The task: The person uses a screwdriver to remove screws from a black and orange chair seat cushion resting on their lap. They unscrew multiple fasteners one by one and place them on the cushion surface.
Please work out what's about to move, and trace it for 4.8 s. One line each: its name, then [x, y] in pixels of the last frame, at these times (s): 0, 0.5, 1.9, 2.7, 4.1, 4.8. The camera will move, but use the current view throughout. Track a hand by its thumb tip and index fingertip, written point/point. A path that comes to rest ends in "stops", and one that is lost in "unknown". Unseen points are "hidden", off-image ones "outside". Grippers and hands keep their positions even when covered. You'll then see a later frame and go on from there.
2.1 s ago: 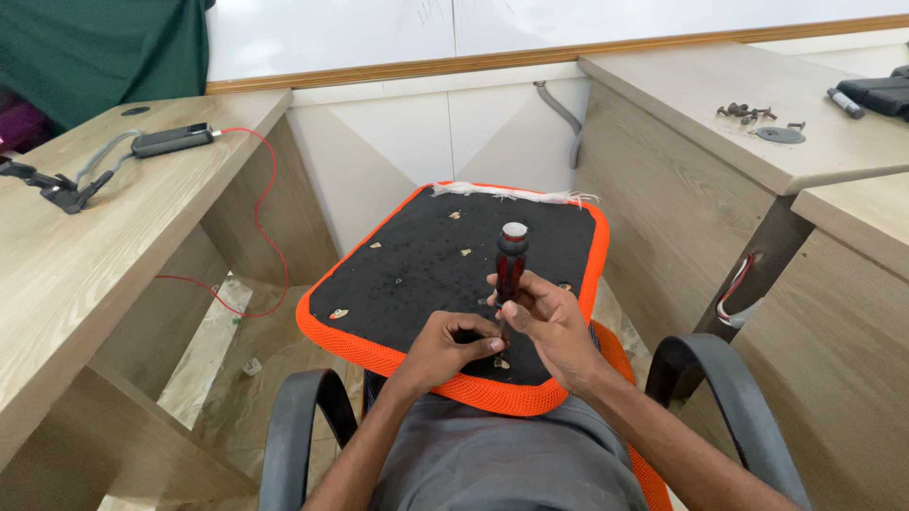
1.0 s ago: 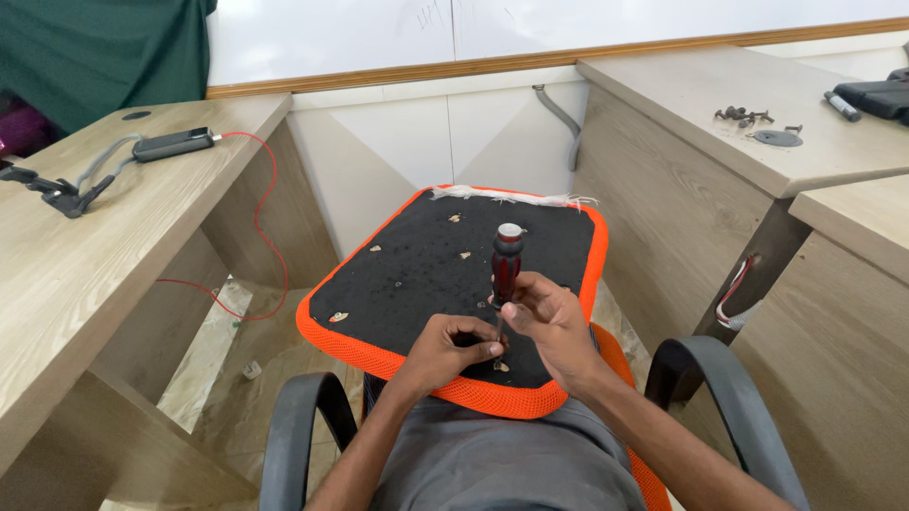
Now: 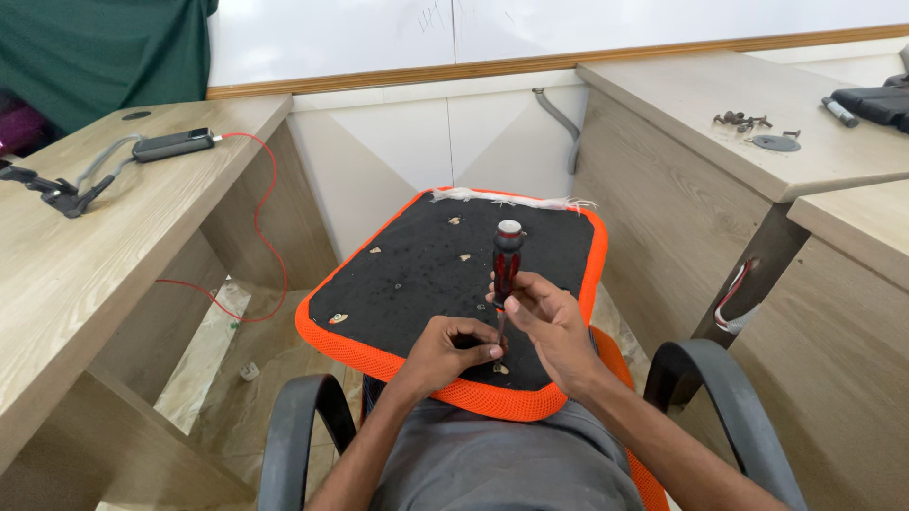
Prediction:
right hand: [508, 303]/[499, 284] [522, 291]/[499, 282] [501, 304]/[490, 287] stops

